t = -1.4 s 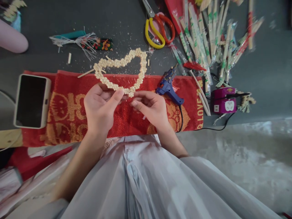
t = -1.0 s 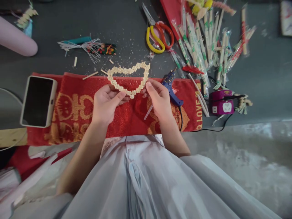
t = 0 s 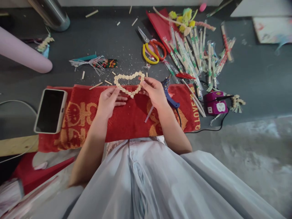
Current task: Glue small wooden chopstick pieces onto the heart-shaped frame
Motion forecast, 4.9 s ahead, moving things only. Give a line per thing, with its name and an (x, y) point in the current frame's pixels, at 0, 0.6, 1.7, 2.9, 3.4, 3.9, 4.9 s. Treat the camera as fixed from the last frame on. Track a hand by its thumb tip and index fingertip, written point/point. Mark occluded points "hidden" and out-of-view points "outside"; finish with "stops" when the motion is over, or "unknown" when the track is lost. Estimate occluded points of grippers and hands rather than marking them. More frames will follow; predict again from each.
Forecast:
heart-shaped wooden frame: (130, 85) (129, 85) (124, 69) (126, 75) (124, 76) stops
left hand: (122, 85)/(119, 92) (121, 85)/(119, 92) (97, 55)/(119, 64) (101, 62)/(103, 61) (107, 67)/(103, 59) (107, 66)/(103, 59) (103, 63)/(100, 57)
right hand: (140, 81)/(139, 80) (139, 81)/(139, 81) (137, 65)/(137, 59) (138, 73)/(140, 68) (135, 76)/(136, 59) (135, 76)/(136, 58) (135, 76)/(138, 57)

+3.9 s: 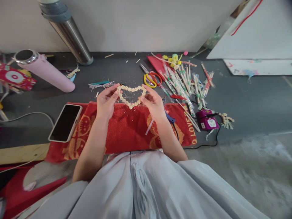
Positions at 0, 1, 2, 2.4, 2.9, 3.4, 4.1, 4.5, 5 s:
heart-shaped wooden frame: (131, 97) (131, 96) (132, 95) (132, 95) (132, 99) (132, 113) stops
left hand: (120, 90)/(118, 85) (118, 88)/(116, 84) (120, 93)/(119, 88) (121, 94)/(119, 88) (123, 99)/(120, 94) (125, 112)/(122, 109) (127, 112)/(122, 110) (125, 113)/(123, 110) (132, 123)/(133, 120)
right hand: (139, 97)/(140, 85) (140, 97)/(142, 84) (140, 97)/(142, 92) (140, 97)/(141, 92) (139, 99)/(141, 96) (139, 117)/(139, 113) (134, 121)/(134, 122) (134, 122)/(133, 120) (135, 121)/(136, 121)

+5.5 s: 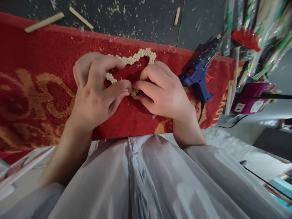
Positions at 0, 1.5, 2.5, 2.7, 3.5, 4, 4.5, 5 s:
left hand: (129, 91)/(124, 87) (129, 95)/(127, 88) (109, 83)/(115, 77) (99, 79)/(109, 80) (121, 88)/(123, 80) (128, 93)/(127, 89) (129, 93)/(129, 91) (126, 94)/(129, 92)
right hand: (131, 92)/(134, 97) (133, 97)/(133, 92) (163, 81)/(164, 88) (162, 81)/(163, 89) (140, 102)/(144, 100) (130, 97)/(136, 95) (133, 95)/(135, 98) (137, 98)/(137, 101)

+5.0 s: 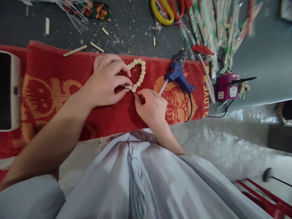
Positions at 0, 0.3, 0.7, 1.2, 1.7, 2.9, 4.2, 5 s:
heart-shaped wooden frame: (132, 75) (132, 75) (132, 75) (131, 75) (130, 75) (127, 74) (135, 85) (114, 87)
left hand: (128, 90)/(130, 89) (127, 92)/(131, 86) (121, 86)/(126, 84) (123, 89)/(122, 95) (110, 74)/(112, 81) (113, 72)/(107, 70) (112, 83)/(103, 74) (91, 89)/(82, 82)
right hand: (136, 94)/(137, 98) (139, 96)/(138, 99) (139, 99)/(137, 101) (140, 99)/(135, 94) (148, 91)/(149, 94) (142, 67)/(141, 60) (165, 60)/(150, 66) (198, 26)/(190, 37)

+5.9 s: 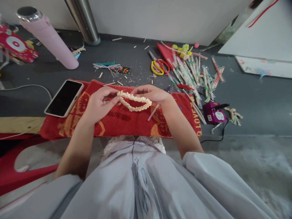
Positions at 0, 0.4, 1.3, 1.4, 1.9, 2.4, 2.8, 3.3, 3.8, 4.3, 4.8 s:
heart-shaped wooden frame: (135, 102) (138, 103) (140, 102) (140, 102) (138, 102) (131, 103) (127, 95) (129, 90) (127, 86) stops
left hand: (120, 98)/(120, 95) (124, 98)/(124, 96) (129, 98)/(127, 96) (129, 98)/(127, 96) (126, 98)/(124, 96) (120, 99)/(117, 97) (114, 93)/(113, 92) (118, 91)/(117, 90) (116, 87)/(115, 87) (119, 90)/(117, 89) (116, 88)/(114, 87)
right hand: (134, 98)/(130, 97) (132, 93)/(129, 95) (131, 103)/(129, 98) (132, 103)/(129, 99) (137, 85)/(139, 87) (176, 62)/(172, 65) (153, 83)/(155, 84) (135, 91)/(134, 89) (131, 97)/(132, 102) (128, 86)/(128, 88) (131, 90)/(132, 93)

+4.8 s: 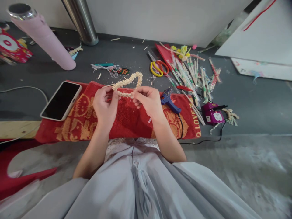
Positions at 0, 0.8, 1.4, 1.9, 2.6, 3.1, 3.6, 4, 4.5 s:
heart-shaped wooden frame: (129, 86) (125, 95) (126, 98) (125, 98) (117, 91) (121, 92) (123, 92) (128, 93) (131, 96)
left hand: (116, 91)/(114, 90) (113, 95)/(109, 93) (113, 98)/(112, 94) (112, 98)/(110, 95) (105, 95)/(102, 95) (107, 95)/(106, 95) (112, 95)/(109, 95) (115, 96)/(112, 95) (119, 98)/(117, 100)
right hand: (132, 93)/(133, 96) (140, 80)/(141, 82) (136, 91)/(137, 92) (149, 76)/(150, 77) (155, 84)/(154, 86) (131, 79)/(135, 83) (137, 81)/(139, 84) (133, 85)/(135, 85) (133, 87)/(138, 88)

